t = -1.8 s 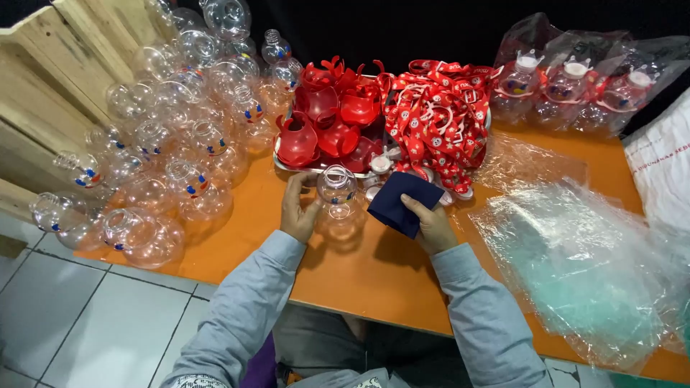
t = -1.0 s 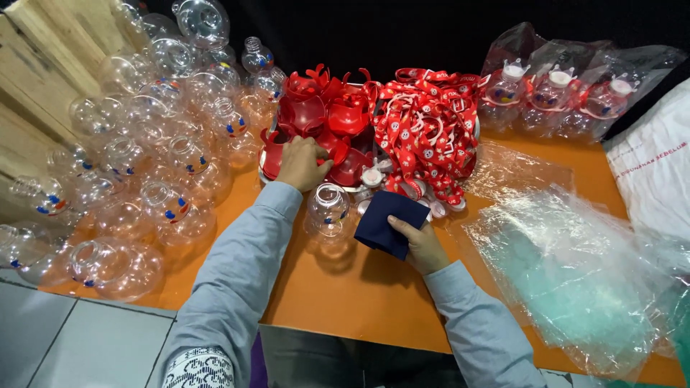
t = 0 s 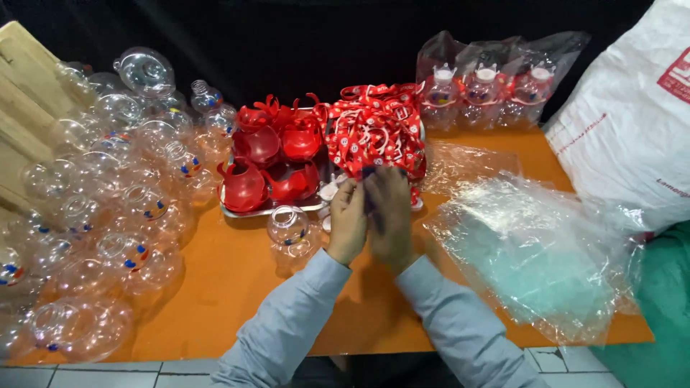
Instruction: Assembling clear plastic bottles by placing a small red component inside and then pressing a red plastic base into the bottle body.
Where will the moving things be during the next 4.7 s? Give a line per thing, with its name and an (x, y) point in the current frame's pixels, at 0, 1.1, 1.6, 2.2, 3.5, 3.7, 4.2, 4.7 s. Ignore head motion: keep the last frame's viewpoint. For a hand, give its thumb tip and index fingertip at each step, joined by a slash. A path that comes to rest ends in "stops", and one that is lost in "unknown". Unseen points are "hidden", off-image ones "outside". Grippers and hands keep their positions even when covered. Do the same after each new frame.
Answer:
navy blue cloth: (373, 194) (378, 210) (379, 209) (374, 211) (376, 213) (384, 207) (392, 202) (389, 201)
red plastic bottle base: (364, 200) (373, 211) (372, 219) (372, 215) (375, 214) stops
left hand: (359, 182)/(366, 186) (354, 203)/(367, 186) (354, 211)/(372, 195) (352, 206)/(369, 191) (360, 209)/(377, 194) (357, 208)/(379, 194) (361, 212)/(378, 195) (358, 208)/(378, 191)
right hand: (370, 212)/(366, 179) (380, 213)/(373, 198) (367, 207)/(371, 199) (379, 211)/(376, 206) (379, 221)/(374, 211) (393, 213)/(386, 203) (377, 201)/(380, 195) (389, 206)/(389, 196)

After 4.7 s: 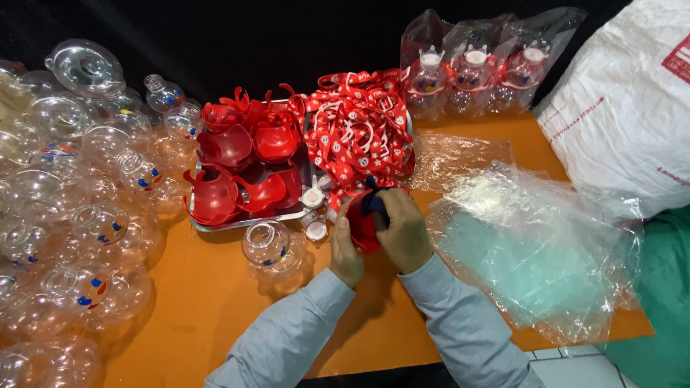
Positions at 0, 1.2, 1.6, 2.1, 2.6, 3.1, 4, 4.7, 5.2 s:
navy blue cloth: (374, 204) (371, 217) (410, 189) (370, 194) (354, 212) (358, 217) (386, 193) (361, 208) (354, 207)
red plastic bottle base: (364, 223) (361, 214) (367, 199) (356, 205) hidden hidden (365, 219) (349, 221) hidden
left hand: (340, 217)/(362, 195) (343, 208)/(347, 181) (350, 200)/(359, 192) (346, 212)/(362, 212) (362, 235)/(378, 230) (359, 233)/(365, 215) (348, 221)/(355, 200) (319, 223)/(346, 214) (328, 215)/(335, 224)
right hand: (375, 208)/(374, 198) (352, 237)/(347, 224) (394, 185)/(391, 190) (371, 207)/(366, 176) (356, 233)/(336, 212) (341, 244)/(327, 219) (390, 203)/(387, 176) (345, 232)/(340, 199) (346, 232)/(334, 200)

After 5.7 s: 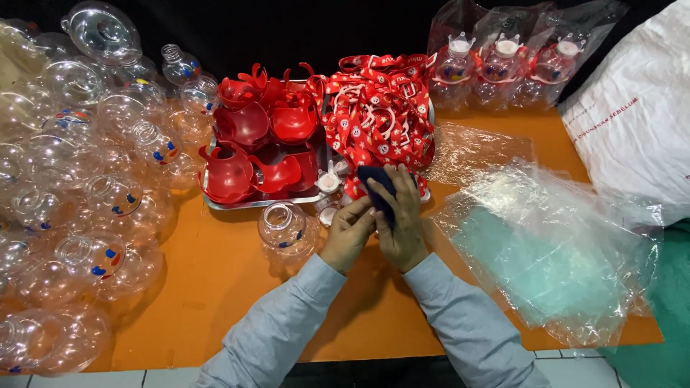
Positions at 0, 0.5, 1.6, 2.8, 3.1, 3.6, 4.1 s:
navy blue cloth: (377, 190) (376, 193) (367, 223) (381, 206) (362, 222) (361, 225) (369, 215)
left hand: (379, 208)/(383, 189) (370, 203)/(377, 188) (339, 204)/(362, 185) (344, 207)/(366, 195) (336, 206)/(357, 197) (339, 207)/(360, 192) (339, 204)/(364, 193)
right hand: (378, 209)/(373, 178) (371, 211)/(365, 182) (365, 229)/(367, 226) (382, 210)/(385, 198) (366, 235)/(360, 221) (357, 237)/(352, 219) (372, 218)/(374, 205)

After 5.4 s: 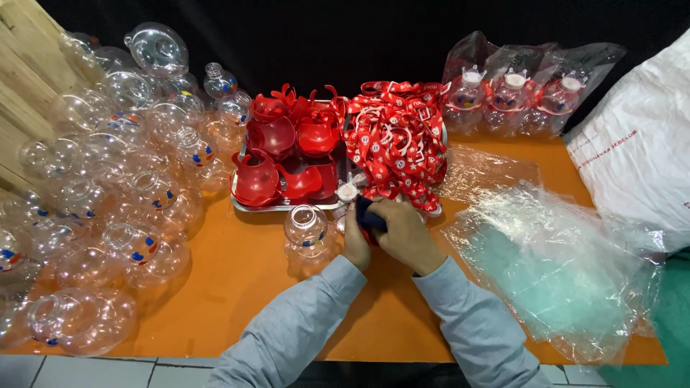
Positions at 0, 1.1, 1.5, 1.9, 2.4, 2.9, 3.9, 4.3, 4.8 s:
navy blue cloth: (369, 216) (374, 210) (370, 213) (372, 232) (383, 207) (380, 209) (379, 227) (373, 229) (379, 225)
left hand: (355, 203)/(371, 198) (353, 204)/(368, 202) (352, 203)/(369, 201) (357, 203)/(379, 199) (355, 206)/(373, 194) (356, 209)/(381, 198) (358, 210)/(381, 205) (359, 210)/(385, 203) (358, 213)/(376, 203)
right hand: (372, 230)/(367, 216) (382, 221)/(380, 212) (377, 228)/(378, 220) (375, 241)/(372, 245) (369, 208)/(372, 208) (385, 217)/(383, 209) (374, 231)/(371, 217) (373, 244)/(362, 225) (372, 239)/(370, 222)

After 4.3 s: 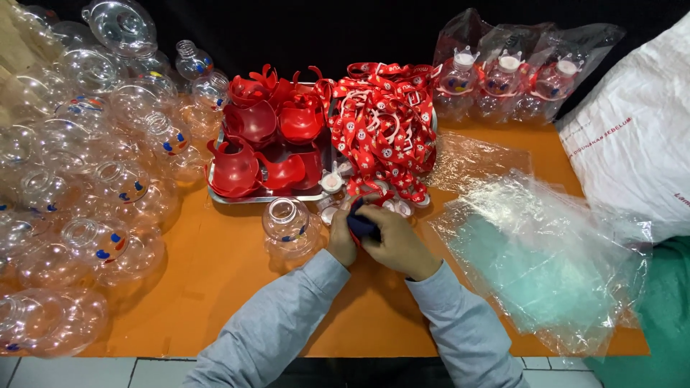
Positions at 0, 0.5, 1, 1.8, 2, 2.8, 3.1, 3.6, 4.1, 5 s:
navy blue cloth: (361, 223) (367, 218) (368, 218) (364, 216) (373, 213) (387, 202) (371, 212) (370, 220) (372, 236) (385, 203)
red plastic bottle base: (360, 226) (364, 225) (367, 223) (363, 219) (366, 224) (374, 223) (367, 223) (369, 222) (370, 217) (377, 226)
right hand: (361, 238)/(350, 219) (361, 233)/(358, 215) (372, 233)/(370, 219) (372, 238)/(364, 221) (363, 221)/(364, 202) (393, 206)/(394, 197) (370, 219)/(366, 199) (388, 230)/(377, 214) (370, 250)/(361, 236) (390, 210)/(394, 199)

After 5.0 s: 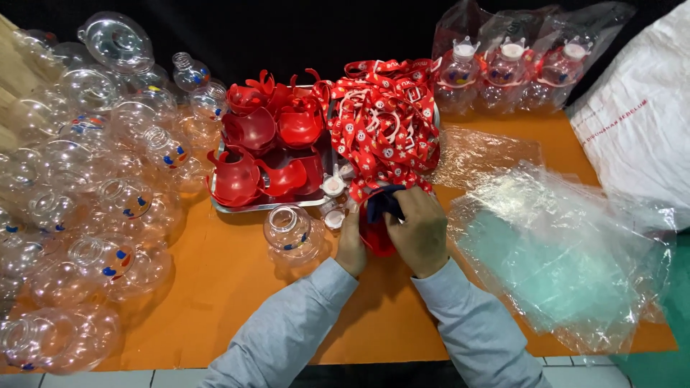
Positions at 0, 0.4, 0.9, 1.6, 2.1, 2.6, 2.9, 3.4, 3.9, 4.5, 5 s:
navy blue cloth: (385, 203) (372, 222) (376, 213) (373, 226) (369, 225) (418, 184) (375, 187) (375, 188) (372, 196) (376, 189) (388, 206)
red plastic bottle base: (377, 227) (369, 231) (373, 228) (371, 221) (368, 216) (381, 189) (369, 202) (374, 207) (375, 211) (377, 216) (388, 217)
left hand: (352, 199)/(374, 193) (351, 201)/(378, 198) (352, 201)/(377, 203) (354, 200)/(379, 199) (351, 195)/(374, 194) (359, 192)/(367, 187) (360, 198)/(371, 182) (370, 215)/(378, 200) (353, 211)/(358, 218) (381, 232)/(387, 221) (396, 237)/(402, 238)
right hand: (391, 210)/(393, 199) (365, 234)/(360, 219) (384, 223)/(383, 208) (390, 242)/(376, 227) (359, 248)/(356, 227) (407, 189)/(406, 177) (378, 213)/(371, 180) (371, 223)/(378, 182) (362, 226)/(371, 184) (390, 212)/(377, 184) (399, 201)/(388, 193)

